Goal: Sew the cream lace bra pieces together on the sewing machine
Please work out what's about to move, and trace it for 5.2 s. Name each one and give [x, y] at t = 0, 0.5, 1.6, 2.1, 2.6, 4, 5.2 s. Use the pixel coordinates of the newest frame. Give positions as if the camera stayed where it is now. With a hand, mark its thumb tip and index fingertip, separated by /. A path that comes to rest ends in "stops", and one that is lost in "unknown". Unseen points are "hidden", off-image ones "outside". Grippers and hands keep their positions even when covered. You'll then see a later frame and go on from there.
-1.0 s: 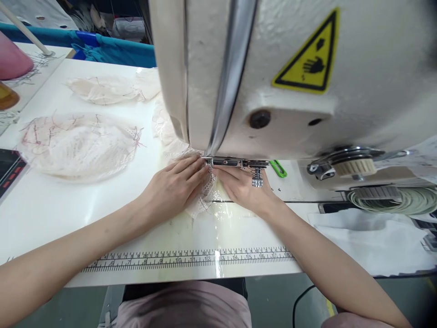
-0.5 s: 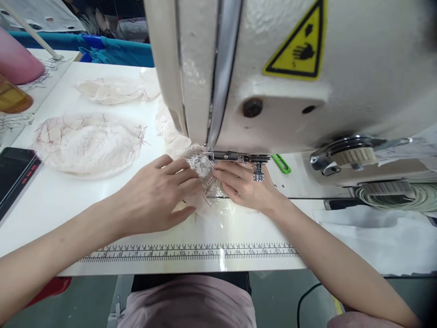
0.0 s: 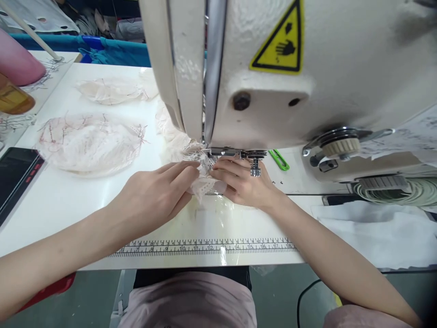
cream lace bra piece: [201, 178] [202, 173] [196, 170] [192, 168] [190, 163] stops
left hand: [185, 180]/[192, 179] [197, 171]/[201, 176] [192, 173]/[210, 164] [188, 172]/[206, 169] [186, 171]/[203, 165] [190, 174]/[204, 162] [193, 180]/[192, 183]
right hand: [221, 179]/[211, 174] [217, 176]/[210, 167] [220, 174]/[212, 175] [213, 177]/[205, 174] [211, 175]/[205, 176] [220, 169]/[213, 165] [208, 181]/[207, 181]

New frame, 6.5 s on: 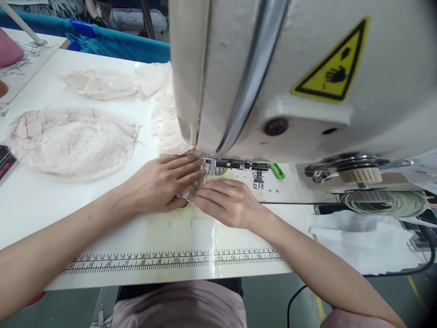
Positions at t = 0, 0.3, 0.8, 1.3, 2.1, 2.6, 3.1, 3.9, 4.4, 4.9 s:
cream lace bra piece: [191, 175] [192, 174] [191, 173] [193, 172] [184, 162] [182, 158] [181, 155] [181, 155] [179, 153] [176, 150]
left hand: [192, 191]/[207, 173] [192, 190]/[206, 172] [193, 189]/[205, 168] [192, 190]/[205, 169] [196, 184]/[198, 179] [196, 179]/[197, 174] [195, 178]/[204, 168] [195, 179]/[206, 168] [195, 179]/[204, 170] [196, 179]/[204, 166]
right hand: [199, 198]/[199, 201] [200, 197]/[200, 199] [209, 191]/[205, 194] [217, 185]/[207, 189] [213, 185]/[203, 188] [215, 180]/[207, 185] [217, 176]/[208, 179] [217, 171]/[211, 167] [213, 179]/[210, 170] [211, 182]/[206, 169]

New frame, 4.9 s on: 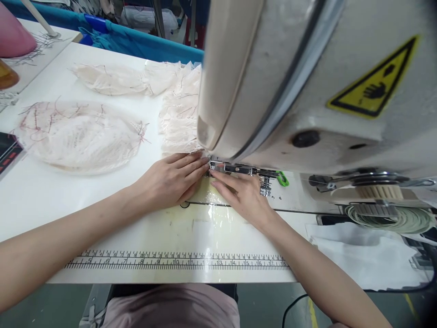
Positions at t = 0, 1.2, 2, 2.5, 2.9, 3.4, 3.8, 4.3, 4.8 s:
cream lace bra piece: [184, 150] [193, 132] [184, 114] [184, 114] hidden hidden hidden hidden hidden
cream lace bra piece: [79, 136] [79, 136] hidden hidden [197, 219] [197, 210] [196, 205] [196, 203] [195, 195]
left hand: [200, 180]/[209, 168] [199, 129]/[207, 124] unknown
right hand: [214, 185]/[210, 170] [227, 183]/[218, 170] [224, 179]/[219, 171] [227, 174]/[222, 166] [233, 172]/[224, 167] [222, 178]/[214, 172] [224, 177]/[213, 172] [226, 179]/[215, 171] [234, 190]/[219, 197]

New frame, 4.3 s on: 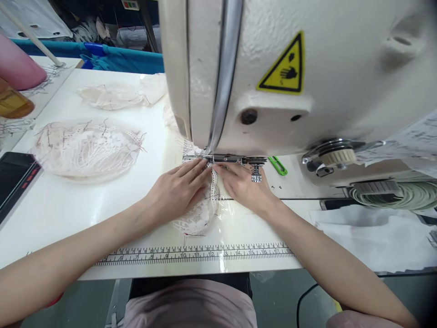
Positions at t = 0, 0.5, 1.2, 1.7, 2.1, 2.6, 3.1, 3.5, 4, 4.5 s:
cream lace bra piece: [197, 199] [194, 190] [199, 180] [196, 176] [196, 174] [195, 172] [191, 170] [192, 168] [189, 163] [189, 161]
left hand: [207, 187]/[212, 169] [198, 242]/[200, 226] [205, 194]/[206, 197] [203, 194]/[207, 191] [202, 192]/[211, 188] [201, 191]/[212, 185] [193, 185]/[200, 183] [187, 181]/[198, 178] [197, 185]/[208, 171] [202, 184]/[211, 171]
right hand: [223, 174]/[212, 167] [231, 182]/[219, 191] [221, 190]/[217, 193] [218, 189]/[213, 192] [219, 189]/[213, 190] [220, 185]/[213, 186] [212, 188]/[203, 189] [215, 182]/[205, 183] [218, 178]/[211, 179] [220, 175]/[213, 174]

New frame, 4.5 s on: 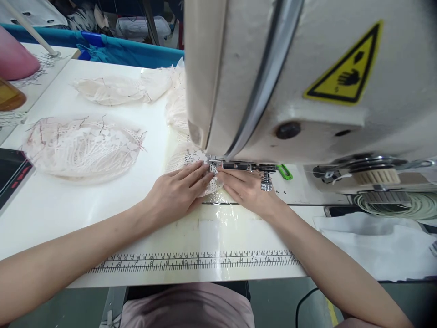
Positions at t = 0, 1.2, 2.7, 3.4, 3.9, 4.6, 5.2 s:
cream lace bra piece: [193, 164] [191, 160] [188, 159] [186, 155] [186, 154] [189, 154] [190, 153]
left hand: [206, 189]/[215, 174] [201, 185]/[208, 173] [204, 187]/[211, 182] [200, 182]/[206, 174] [202, 184]/[207, 172] stops
right hand: [224, 179]/[217, 178] [219, 184]/[211, 184] [226, 181]/[215, 179] [221, 184]/[211, 183] [227, 183]/[214, 183] [230, 179]/[218, 176] [230, 180]/[217, 173]

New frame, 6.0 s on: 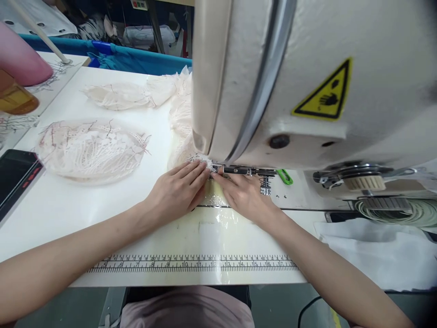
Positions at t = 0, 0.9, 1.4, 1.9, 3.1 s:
cream lace bra piece: [92, 150] [81, 147] [181, 184] [198, 207] [202, 193]
left hand: [206, 185]/[212, 172] [139, 155]/[138, 144] [162, 180]/[166, 188] [211, 212]/[215, 197] [211, 191]/[216, 172]
right hand: [229, 183]/[214, 176] [235, 180]/[226, 177] [235, 180]/[223, 176] unknown

